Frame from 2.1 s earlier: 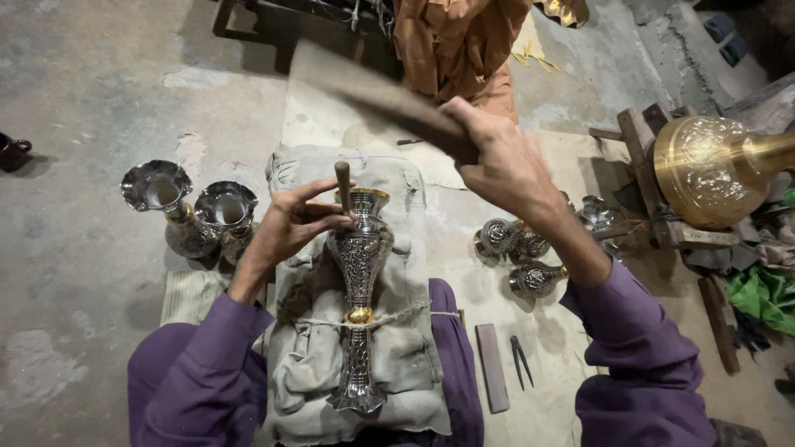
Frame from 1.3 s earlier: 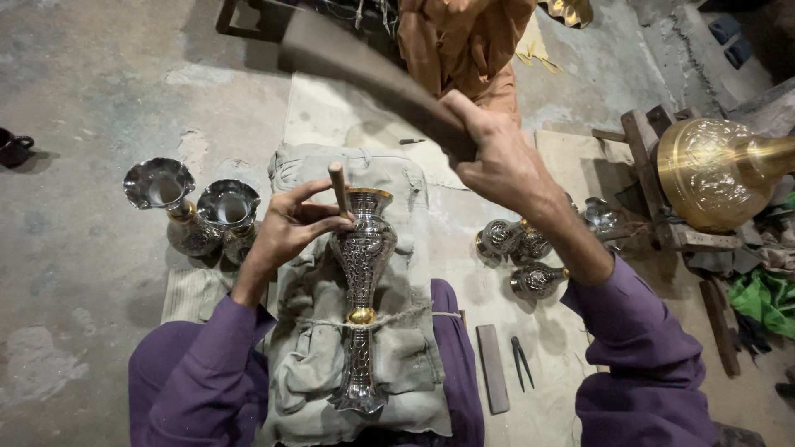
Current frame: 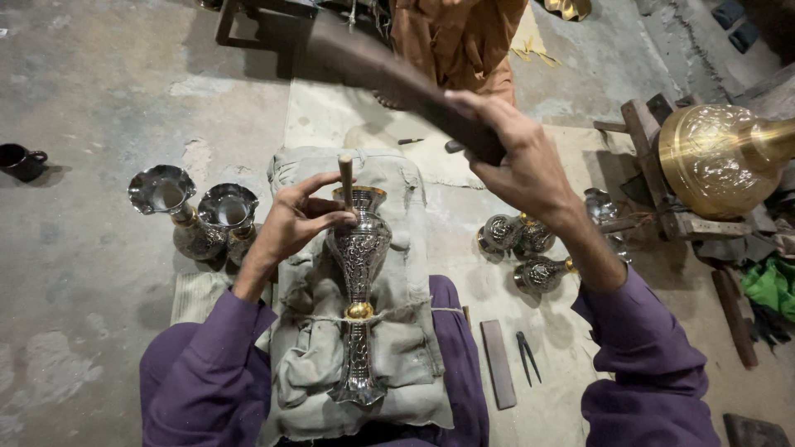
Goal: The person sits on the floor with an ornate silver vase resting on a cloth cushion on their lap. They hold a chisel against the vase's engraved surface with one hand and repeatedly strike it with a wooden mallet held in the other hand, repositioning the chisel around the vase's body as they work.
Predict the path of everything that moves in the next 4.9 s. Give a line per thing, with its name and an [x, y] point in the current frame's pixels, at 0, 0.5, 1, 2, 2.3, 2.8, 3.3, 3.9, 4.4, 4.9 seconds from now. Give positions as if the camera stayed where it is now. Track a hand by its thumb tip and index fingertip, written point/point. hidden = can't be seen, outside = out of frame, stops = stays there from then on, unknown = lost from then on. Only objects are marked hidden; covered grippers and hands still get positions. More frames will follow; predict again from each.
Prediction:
wooden mallet stick: [407, 89] [428, 129] [438, 142] [324, 404] [352, 361] [412, 336] [468, 268] [442, 263] [499, 202] [503, 204]
small engraving chisel: [347, 185] [339, 185] [338, 184] [277, 311] [294, 317] [274, 240] [406, 187] stops
left hand: [346, 215]/[349, 172] [345, 212]/[345, 169] [343, 213]/[340, 171] [310, 322]/[276, 296] [326, 333]/[292, 304] [297, 263]/[264, 224] [394, 211]/[409, 177] [391, 212]/[407, 177] stops
right hand: [473, 153]/[451, 90] [484, 157]/[443, 106] [477, 155]/[435, 118] [372, 410]/[358, 372] [389, 392]/[384, 351] [409, 380]/[411, 353] [443, 306]/[451, 284] [447, 284]/[443, 242] [490, 244]/[499, 195] [488, 241]/[502, 191]

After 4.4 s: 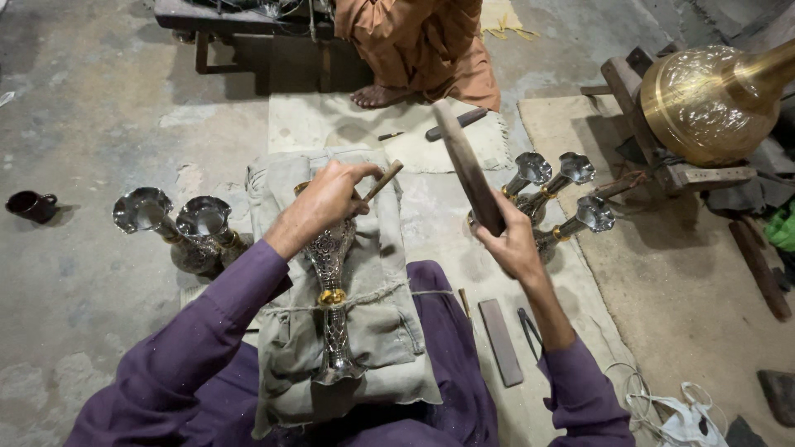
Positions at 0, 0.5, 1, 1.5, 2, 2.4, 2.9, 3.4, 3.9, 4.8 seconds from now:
wooden mallet stick: [473, 181] [476, 182] [479, 205] [460, 197] [482, 195] [466, 195] [461, 191] [459, 188] [456, 185] [475, 177]

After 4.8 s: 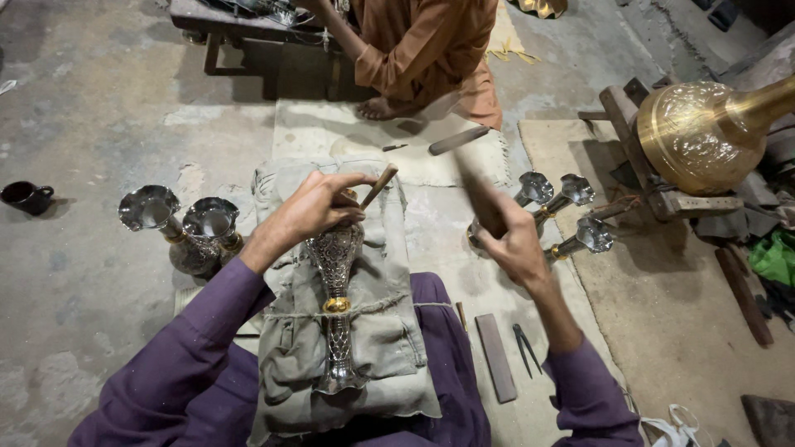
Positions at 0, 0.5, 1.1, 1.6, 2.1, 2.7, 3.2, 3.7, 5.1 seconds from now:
wooden mallet stick: [479, 192] [475, 181] [452, 190] [452, 188] [450, 185] [461, 171] [458, 170] [457, 172] [451, 125]
small engraving chisel: [378, 187] [375, 188] [371, 187] [366, 186] [366, 186] [363, 186] [362, 186] [361, 186] [352, 188]
left hand: [365, 216]/[378, 179] [362, 216]/[376, 179] [358, 216]/[369, 177] [354, 215]/[365, 176] [353, 215]/[364, 177] [352, 218]/[360, 179] [352, 220]/[361, 180] [350, 220]/[358, 180] [342, 218]/[349, 178]
right hand: [475, 223]/[480, 175] [474, 221]/[480, 171] [477, 225]/[470, 176] [477, 221]/[468, 174] [484, 215]/[471, 168] [487, 207]/[478, 161] [488, 207]/[476, 158] [486, 205]/[473, 155] [472, 187]/[458, 137]

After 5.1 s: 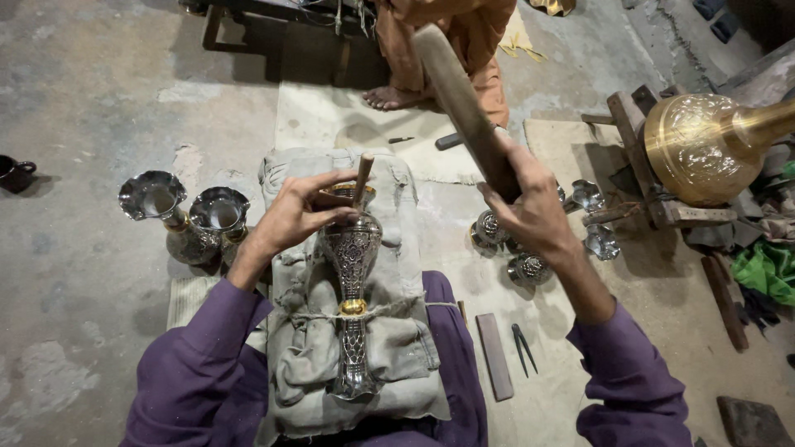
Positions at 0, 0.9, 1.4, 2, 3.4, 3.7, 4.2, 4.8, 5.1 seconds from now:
wooden mallet stick: [472, 124] [445, 160] [447, 157] [444, 120] [444, 150] [443, 145] [446, 146] [406, 105] [438, 166]
small engraving chisel: [361, 181] [357, 181] [355, 183] [352, 184] [343, 186] [341, 189] [336, 190] [333, 191] [278, 202]
left hand: [350, 212]/[359, 171] [349, 214]/[354, 170] [347, 214]/[354, 174] [344, 215]/[351, 172] [342, 220]/[343, 178] [341, 221]/[342, 179] [337, 222]/[341, 181] [339, 223]/[342, 182] [298, 228]/[280, 195]
right hand: [487, 188]/[480, 137] [487, 185]/[461, 137] [488, 181]/[461, 135] [486, 176]/[464, 127] [481, 160]/[446, 126] [483, 155]/[446, 123] [481, 152]/[446, 119] [477, 147]/[448, 118] [488, 213]/[475, 173]

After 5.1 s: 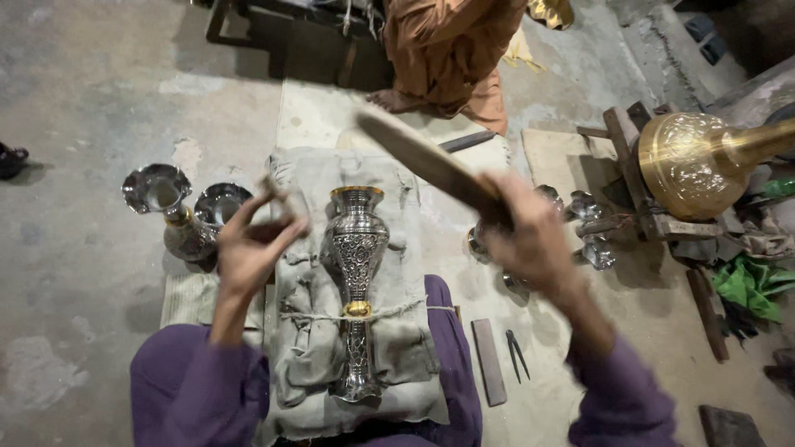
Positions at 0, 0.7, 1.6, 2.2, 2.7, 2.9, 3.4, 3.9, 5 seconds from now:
wooden mallet stick: [445, 171] [320, 376] [443, 335] [439, 269] [449, 254] [448, 249] [443, 254] [486, 192] [490, 218]
small engraving chisel: [281, 200] hidden [242, 294] [331, 160] [383, 178] [384, 184] stops
left hand: [300, 227]/[282, 193] [310, 375]/[304, 359] [240, 312]/[258, 301] [349, 186]/[342, 144] [372, 210]/[388, 163] [371, 216]/[385, 177] [382, 217]/[397, 179] [377, 218]/[393, 179] [376, 215]/[390, 177]
right hand: [492, 219]/[481, 180] [363, 380]/[344, 351] [409, 356]/[420, 333] [416, 320]/[426, 298] [442, 296]/[461, 259] [444, 288]/[462, 252] [449, 274]/[449, 237] [482, 237]/[500, 184] [485, 241]/[493, 195]

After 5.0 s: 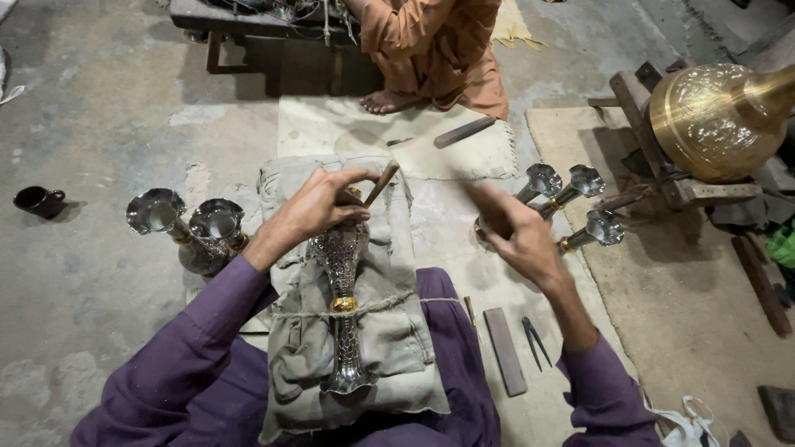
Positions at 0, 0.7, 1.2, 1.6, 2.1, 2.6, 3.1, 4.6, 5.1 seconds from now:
wooden mallet stick: [484, 205] [464, 190] [470, 186] [486, 156] [463, 153] [456, 152] [447, 141] [431, 122] [422, 110]
small engraving chisel: [380, 185] [379, 185] [377, 186] [375, 186] [373, 183] [370, 183] [369, 182] [361, 184] [358, 187]
left hand: [370, 215]/[379, 176] [369, 215]/[379, 175] [367, 214]/[380, 175] [365, 214]/[376, 175] [363, 216]/[375, 176] [360, 213]/[371, 174] [356, 213]/[368, 175] [352, 215]/[360, 173] [352, 217]/[358, 175]
right hand: [484, 228]/[484, 181] [479, 230]/[483, 184] [490, 219]/[489, 172] [497, 211]/[505, 158] [490, 204]/[484, 157] [488, 199]/[481, 159] [482, 192]/[476, 156] [467, 180]/[462, 141] [463, 174]/[454, 135]

